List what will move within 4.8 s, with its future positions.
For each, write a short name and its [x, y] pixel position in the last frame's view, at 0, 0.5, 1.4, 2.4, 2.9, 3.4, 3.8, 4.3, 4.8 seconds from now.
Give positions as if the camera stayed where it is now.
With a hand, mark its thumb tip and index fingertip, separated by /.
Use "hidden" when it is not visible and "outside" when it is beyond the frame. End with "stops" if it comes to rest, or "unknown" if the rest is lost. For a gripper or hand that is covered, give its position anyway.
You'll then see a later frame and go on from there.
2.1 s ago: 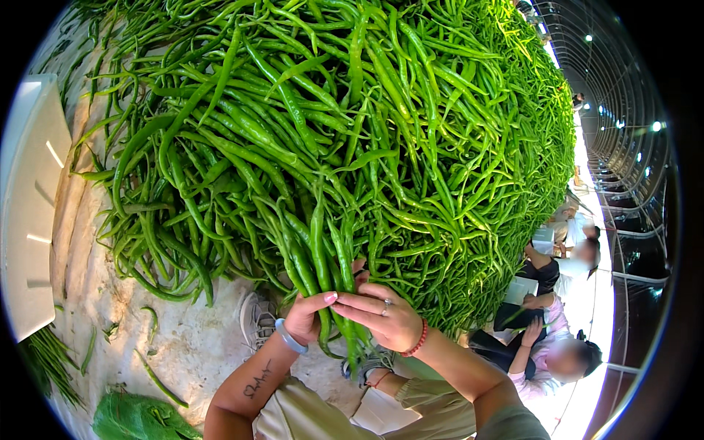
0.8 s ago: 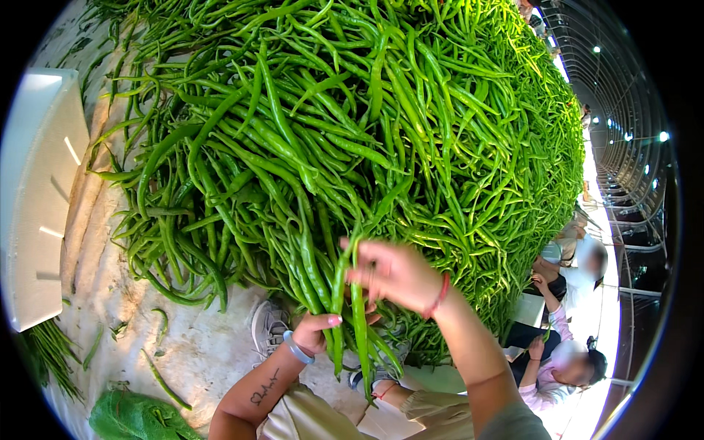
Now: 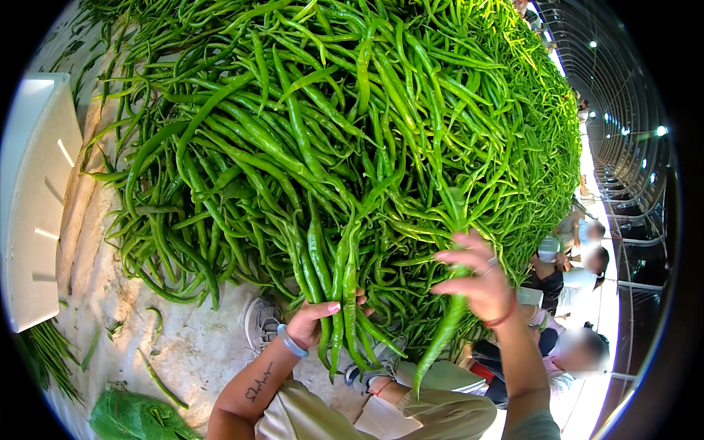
bunch of green chili peppers: [333, 286] [282, 294] [273, 328] outside hidden outside outside outside outside
long curved green chili pepper: [295, 112] [295, 112] [197, 305] outside hidden hidden hidden hidden hidden
left hand: [338, 306]/[355, 284] [320, 322]/[334, 285] [313, 352]/[327, 329] outside/[542, 438] outside outside outside outside outside
right hand: [451, 285]/[440, 291] [312, 150]/[320, 129] [327, 368]/[285, 355] outside outside outside outside [438, 420]/[431, 416] [423, 416]/[436, 415]

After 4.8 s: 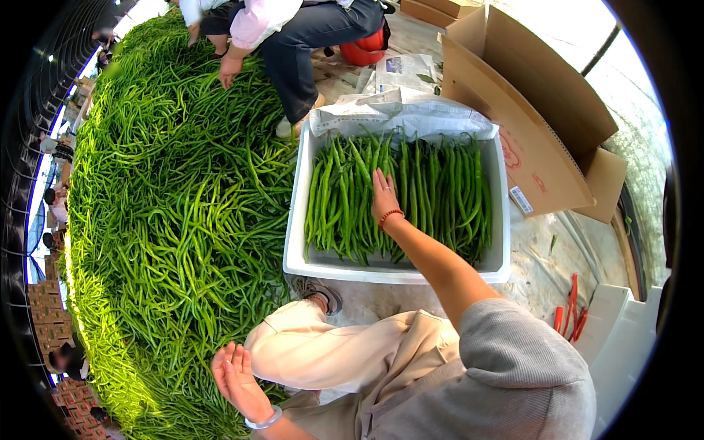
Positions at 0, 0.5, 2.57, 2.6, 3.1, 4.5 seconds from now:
left hand: [226, 364]/[222, 349] [223, 393]/[218, 379] outside/[226, 421] outside/[227, 423] outside/[232, 439] outside
right hand: [376, 195]/[373, 173] [353, 195]/[361, 188] [261, 435]/[233, 413] [259, 434]/[232, 410] outside/[223, 429] outside/[255, 436]

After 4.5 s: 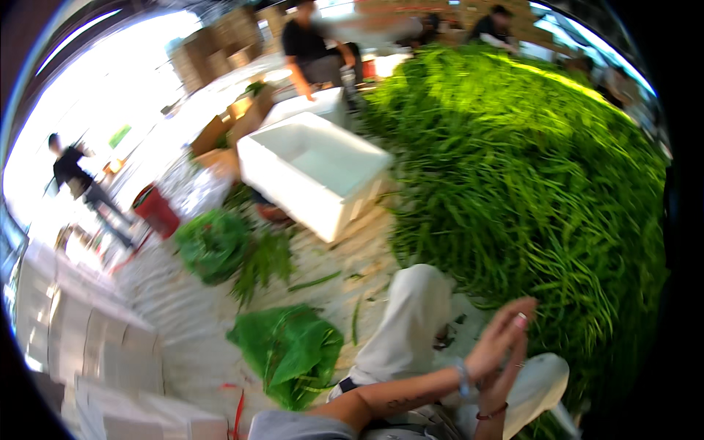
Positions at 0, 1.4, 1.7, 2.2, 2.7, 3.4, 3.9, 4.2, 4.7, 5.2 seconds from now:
bunch of green chili peppers: hidden hidden hidden hidden [459, 283] [455, 263] [458, 265] [454, 265] [445, 262] [445, 265]
green chili pepper: hidden hidden hidden hidden hidden hidden hidden hidden [481, 280] [498, 261]
left hand: [521, 321]/[528, 301] [376, 254]/[388, 269] [413, 257]/[416, 257] [468, 267]/[473, 273] [470, 271]/[477, 283] [463, 257]/[466, 260] [465, 261]/[467, 266] [463, 262]/[465, 267] [453, 258]/[455, 259] [454, 260]/[456, 261]
right hand: [501, 352]/[516, 327] [493, 370]/[497, 354] [485, 336]/[490, 319] [477, 263]/[480, 258] [474, 280]/[473, 266] [474, 277]/[476, 280] [493, 282]/[500, 276] [489, 284]/[486, 283] [473, 286]/[481, 285] [494, 267]/[494, 266]

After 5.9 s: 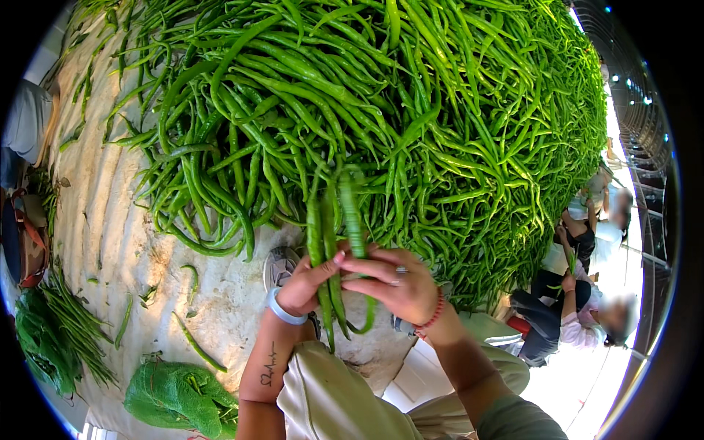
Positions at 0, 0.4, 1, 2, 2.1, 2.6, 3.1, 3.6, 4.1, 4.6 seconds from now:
bunch of green chili peppers: [328, 258] [318, 241] [323, 234] [326, 241] [319, 246] [296, 244] [278, 241] [291, 243] [286, 236] [328, 241]
green chili pepper: [355, 236] [328, 213] hidden hidden hidden hidden hidden hidden hidden hidden
green chili pepper: hidden hidden hidden hidden hidden hidden hidden [326, 85] [373, 156] [350, 227]
left hand: [337, 255]/[353, 237] [329, 254]/[350, 234] [351, 259]/[357, 236] [350, 261]/[357, 224] [341, 262]/[346, 229] [330, 267]/[330, 244] [316, 261]/[308, 232] [324, 262]/[318, 220] [308, 251]/[310, 220] [337, 267]/[366, 224]
right hand: [364, 286]/[354, 280] [401, 217]/[385, 201] [408, 214]/[404, 197] [422, 217]/[408, 201] [373, 247]/[346, 236] [319, 141]/[329, 140] [336, 135]/[346, 113] [360, 120]/[365, 101] [447, 215]/[440, 205] [368, 152]/[354, 157]

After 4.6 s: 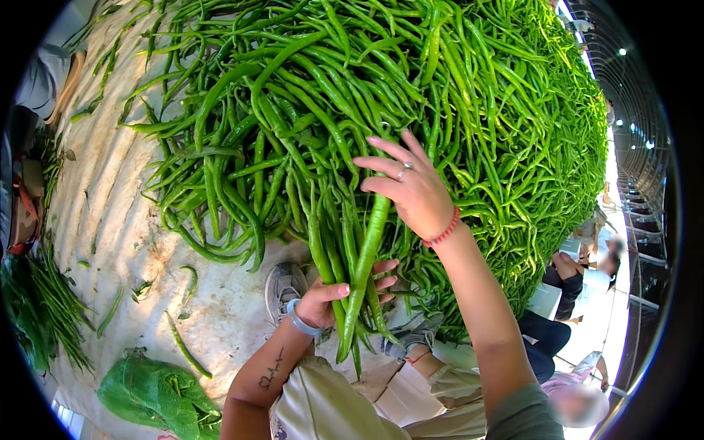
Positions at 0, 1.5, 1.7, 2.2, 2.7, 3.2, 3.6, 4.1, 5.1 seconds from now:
bunch of green chili peppers: [341, 264] [329, 270] [309, 261] [305, 263] [293, 259] [324, 267] [297, 262] [300, 264] [289, 254]
left hand: [350, 289]/[376, 250] [354, 301]/[353, 260] [342, 301]/[335, 249] [337, 310]/[341, 260] [317, 303]/[322, 254] [340, 320]/[373, 267] [309, 310]/[332, 249] [313, 316]/[337, 254] [317, 300]/[318, 239]
right hand: [389, 184]/[376, 187] [346, 242]/[328, 222] [367, 176]/[375, 154] [370, 70]/[364, 38] [557, 194]/[553, 172] [338, 175]/[337, 199] [322, 108]/[305, 105] [271, 101]/[256, 99] [293, 139]/[264, 111]

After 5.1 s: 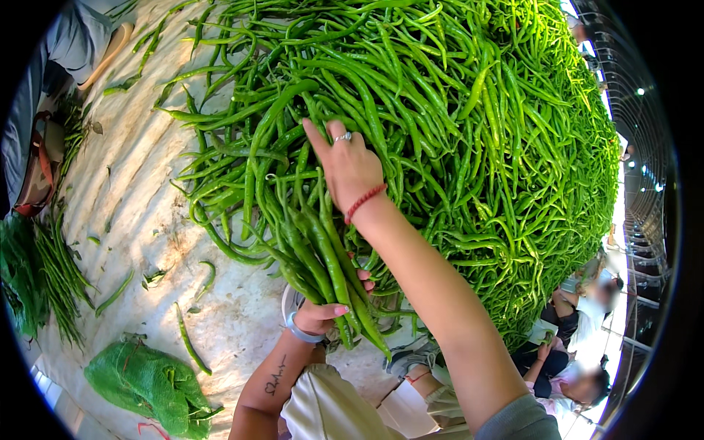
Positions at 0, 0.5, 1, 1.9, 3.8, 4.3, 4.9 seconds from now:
bunch of green chili peppers: [321, 264] [317, 262] [307, 277] [270, 281] [240, 298] [244, 289] [259, 288]
long green chili pepper: hidden hidden hidden hidden [340, 237] [475, 253] [243, 255]
left hand: [345, 310]/[349, 253] [338, 291]/[345, 253] [313, 317]/[327, 263] [281, 320]/[284, 259] [223, 330]/[230, 264] [239, 321]/[244, 255] [247, 311]/[263, 252]
right hand: [339, 155]/[316, 124] [419, 287]/[406, 257] [359, 263]/[353, 253] [357, 198]/[368, 185] [304, 243]/[311, 233] [451, 260]/[455, 249] [306, 266]/[299, 239]

